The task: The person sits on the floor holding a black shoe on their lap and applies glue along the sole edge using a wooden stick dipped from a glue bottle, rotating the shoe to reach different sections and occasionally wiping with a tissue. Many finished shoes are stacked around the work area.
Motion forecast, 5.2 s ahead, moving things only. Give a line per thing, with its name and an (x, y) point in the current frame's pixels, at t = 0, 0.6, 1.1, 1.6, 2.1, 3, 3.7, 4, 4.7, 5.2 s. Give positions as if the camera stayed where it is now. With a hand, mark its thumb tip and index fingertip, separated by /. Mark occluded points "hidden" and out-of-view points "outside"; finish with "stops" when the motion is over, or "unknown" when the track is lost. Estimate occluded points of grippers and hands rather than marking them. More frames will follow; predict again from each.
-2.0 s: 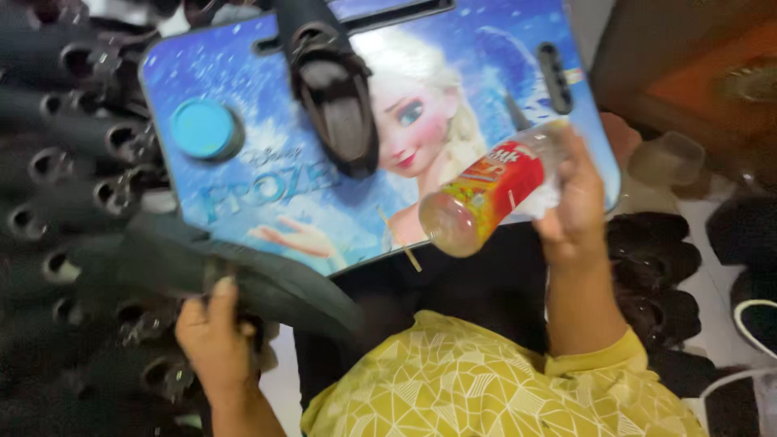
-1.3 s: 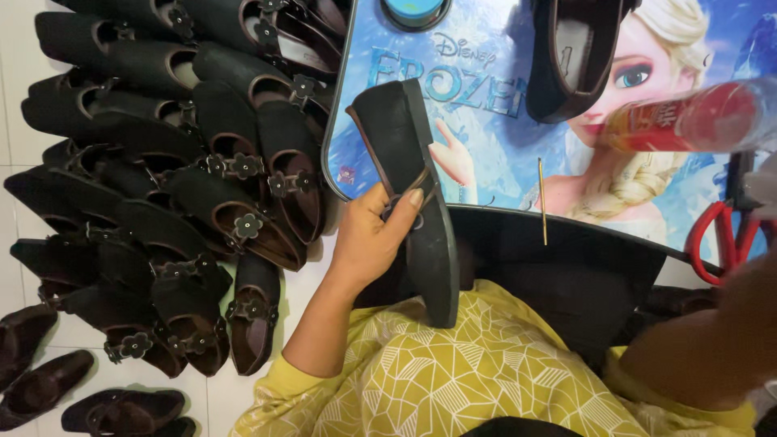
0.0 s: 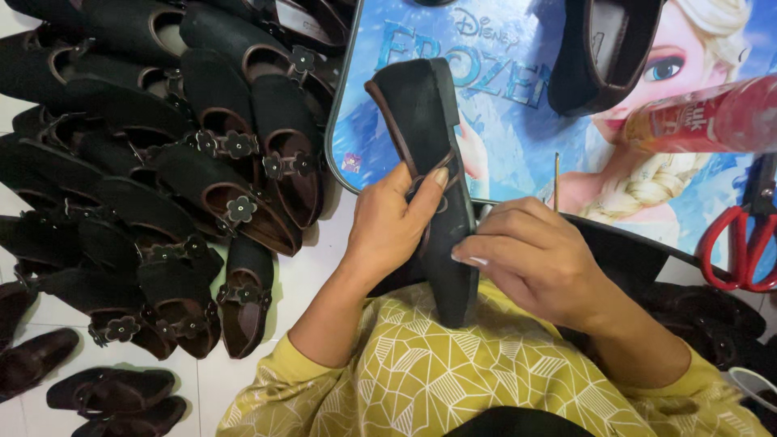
black shoe with flower strap: (432, 188) (446, 185) (451, 184) (453, 183) (451, 187) (447, 186) (426, 203) (427, 205) (418, 195) (409, 195)
white tissue: (476, 260) (486, 253) (488, 215) (492, 214) (503, 188) (494, 291) (495, 229) (504, 264) (521, 293) (502, 252)
left hand: (443, 174)/(441, 166) (459, 174)/(450, 170) (471, 177)/(447, 182) (472, 179)/(457, 182) (466, 194)/(457, 186) (463, 201)/(458, 190) (460, 250)/(452, 246) (462, 247)/(457, 240) (453, 230)/(448, 224) (460, 245)/(448, 224)
right hand: (475, 250)/(465, 240) (484, 245)/(478, 236) (486, 224)/(483, 214) (487, 229)/(484, 221) (500, 185)/(503, 170) (496, 291)/(492, 280) (496, 231)/(497, 219) (500, 262)/(497, 249) (529, 293)/(518, 279) (497, 247)/(501, 235)

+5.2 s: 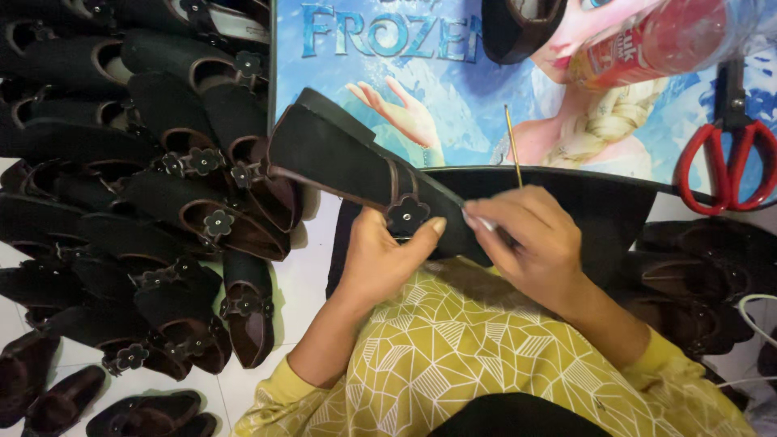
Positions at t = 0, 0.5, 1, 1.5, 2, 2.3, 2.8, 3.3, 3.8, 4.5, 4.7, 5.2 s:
black shoe with flower strap: (376, 180) (389, 201) (390, 204) (382, 201) (388, 203) (393, 198) (392, 184) (393, 187) (396, 194) (392, 202) (397, 203) (409, 209)
plastic bottle with red label: (662, 39) (662, 39) (662, 39) (662, 39) (662, 39) (687, 29) (640, 123) (649, 134) (707, 77) (734, 48) stops
white tissue: (482, 222) (489, 216) (558, 197) (585, 164) (614, 149) stops
thin wooden stick: (514, 148) (514, 148) (514, 148) (514, 148) (514, 148) (514, 148) (514, 148) (514, 148) (514, 148) (514, 148) (514, 148) (519, 165)
left hand: (440, 223)/(424, 203) (455, 224)/(449, 216) (447, 226)/(434, 215) (443, 221)/(413, 201) (468, 244)/(424, 209) (463, 240)/(422, 199) (465, 235)/(425, 201) (467, 234)/(427, 202) (466, 236)/(428, 203) (433, 227)/(428, 219) (426, 216)/(428, 214) (408, 223)/(422, 213)
right hand: (476, 218)/(476, 204) (475, 206)/(476, 197) (558, 174)/(562, 163) (592, 156)/(596, 145) (615, 120)/(752, 68) (595, 76)/outside (573, 141)/(568, 129) (602, 151)/(590, 144) (632, 122)/(754, 39) (610, 160)/(628, 155) (548, 156)/(566, 142) (625, 156)/(632, 147)

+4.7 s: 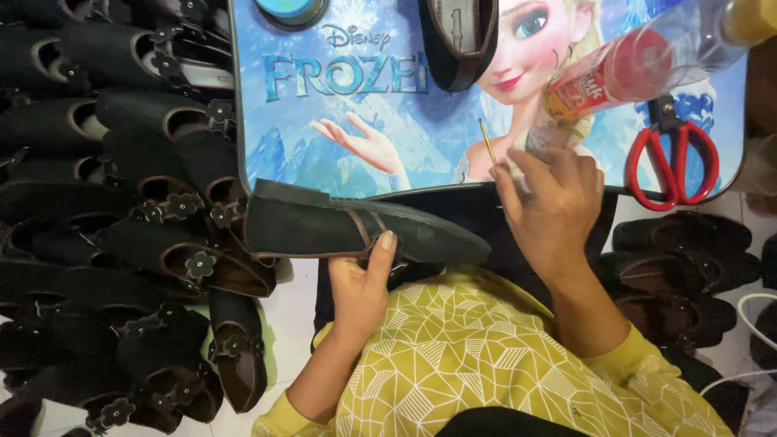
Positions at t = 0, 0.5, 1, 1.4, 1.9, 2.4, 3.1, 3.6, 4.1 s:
thin wooden stick: (489, 148) (475, 175) (463, 198) (445, 204) (439, 205) (447, 198) (441, 205) (446, 198) (437, 208)
left hand: (391, 239)/(393, 236) (376, 246)/(390, 236) (389, 241)/(392, 232) (383, 243)/(396, 238) stops
right hand: (500, 173)/(514, 159) (564, 168)/(570, 160) (475, 213)/(483, 201) (459, 215)/(464, 204) (459, 212)/(449, 211) (457, 212)/(464, 202) (453, 217)/(455, 205) (459, 213)/(464, 202) (455, 215)/(452, 207)

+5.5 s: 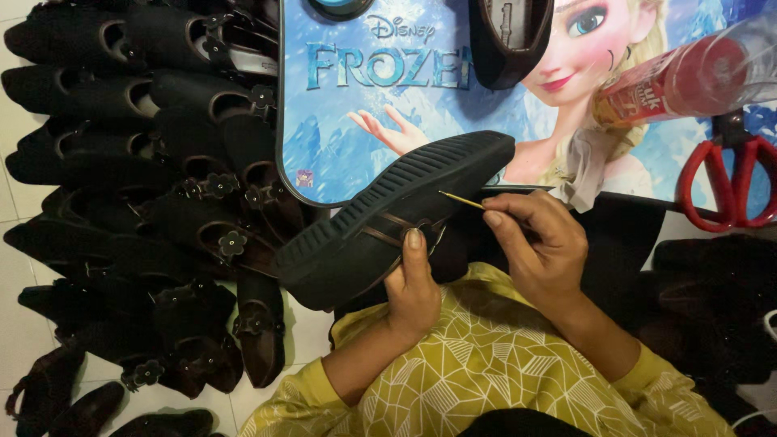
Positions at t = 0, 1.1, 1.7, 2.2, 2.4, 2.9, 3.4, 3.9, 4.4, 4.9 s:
black shoe with flower strap: (391, 218) (390, 221) (367, 203) (366, 200) (367, 203) (369, 203) (369, 206) stops
thin wooden stick: (470, 203) (485, 194) (488, 214) (485, 219) (484, 220) (485, 215) (488, 216) (478, 221) (485, 218) (489, 219)
left hand: (418, 241)/(433, 238) (420, 241)/(428, 224) (404, 222)/(410, 221) (405, 221)/(408, 220) (409, 221)/(413, 235) (410, 222)/(414, 234) (412, 225)/(416, 226) (415, 224)/(420, 229) stops
right hand: (493, 214)/(495, 207) (508, 209)/(510, 200) (509, 225)/(513, 216) (506, 231)/(507, 222) (510, 225)/(506, 218) (507, 228)/(510, 219) (511, 221)/(500, 218) (496, 237)/(498, 227) (510, 224)/(498, 224) (501, 236)/(509, 223)

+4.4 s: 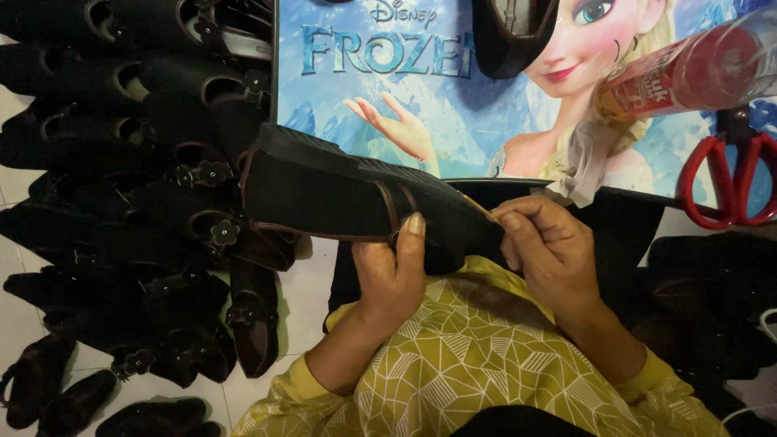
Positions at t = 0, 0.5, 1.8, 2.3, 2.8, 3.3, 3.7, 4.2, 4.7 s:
left hand: (417, 220)/(420, 223) (416, 220)/(420, 218) (409, 219)/(399, 171) (413, 220)/(416, 199) (410, 219)/(411, 186) (413, 220)/(412, 190) (413, 220)/(416, 212) (414, 221)/(418, 212) (413, 219)/(414, 188)
right hand: (509, 218)/(497, 218) (499, 230)/(508, 217) (502, 230)/(511, 218) (507, 224)/(499, 222) (501, 234)/(504, 223) (512, 226)/(508, 220) (504, 234)/(511, 224) (507, 232)/(507, 223) (515, 228)/(514, 219)

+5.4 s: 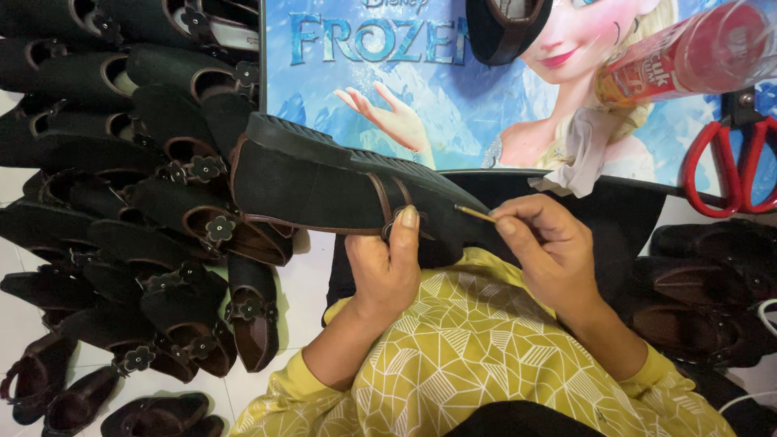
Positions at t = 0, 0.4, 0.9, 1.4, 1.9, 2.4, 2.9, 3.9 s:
black shoe with flower strap: (364, 189) (364, 189) (363, 191) (362, 196) (383, 193) stops
thin wooden stick: (481, 215) (474, 221) (483, 211) (486, 209) (477, 195) (459, 196) stops
left hand: (408, 214)/(408, 188) (408, 212)/(401, 169) (407, 213)/(402, 173) (400, 218)/(395, 200) (411, 213)/(398, 191) (416, 214)/(410, 193) (419, 215)/(415, 197) (419, 214)/(416, 198)
right hand: (503, 225)/(500, 219) (499, 228)/(495, 221) (504, 224)/(502, 217) (513, 219)/(506, 213) (488, 207)/(493, 195) (472, 208)/(477, 198) (480, 203)/(465, 207) (479, 206)/(468, 219)

